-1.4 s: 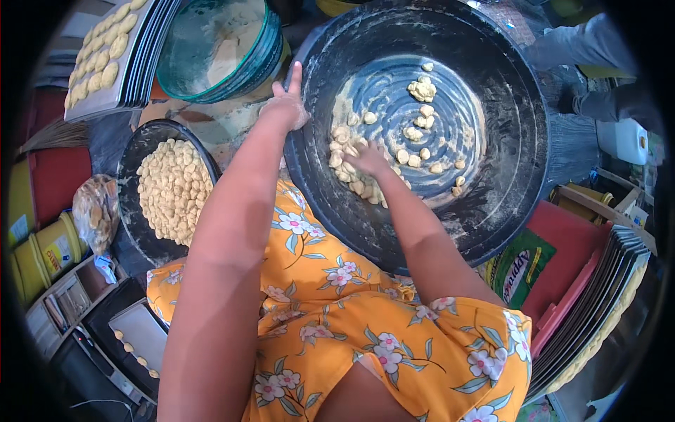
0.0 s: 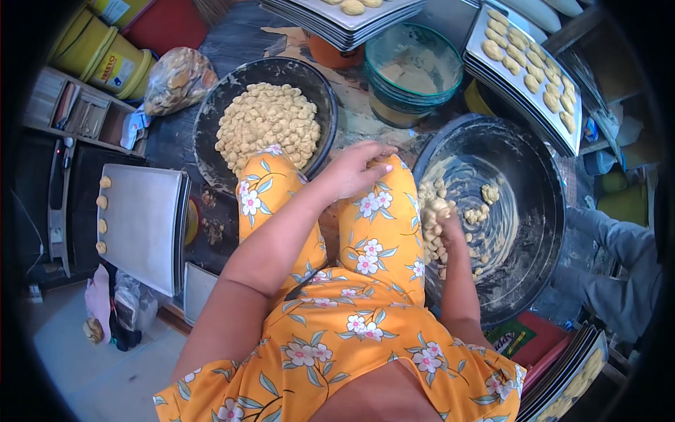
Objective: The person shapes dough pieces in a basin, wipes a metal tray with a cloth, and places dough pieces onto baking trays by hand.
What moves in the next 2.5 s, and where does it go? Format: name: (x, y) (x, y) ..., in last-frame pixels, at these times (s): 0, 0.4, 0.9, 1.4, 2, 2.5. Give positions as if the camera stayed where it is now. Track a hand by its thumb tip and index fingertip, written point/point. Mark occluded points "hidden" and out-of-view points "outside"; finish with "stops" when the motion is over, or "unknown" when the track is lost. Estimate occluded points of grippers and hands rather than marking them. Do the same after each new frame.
handful of dough pieces: (437, 213) (337, 85) hidden hidden hidden hidden
left hand: (387, 169)/(392, 152) (370, 162)/(360, 165) (355, 165)/(354, 152) (437, 169)/(442, 155) (446, 181)/(445, 174) (446, 183)/(445, 173)
right hand: (435, 216)/(437, 203) (333, 83)/(337, 64) (421, 123)/(423, 110) (413, 222)/(430, 227) (408, 216)/(416, 200) (421, 234)/(430, 218)

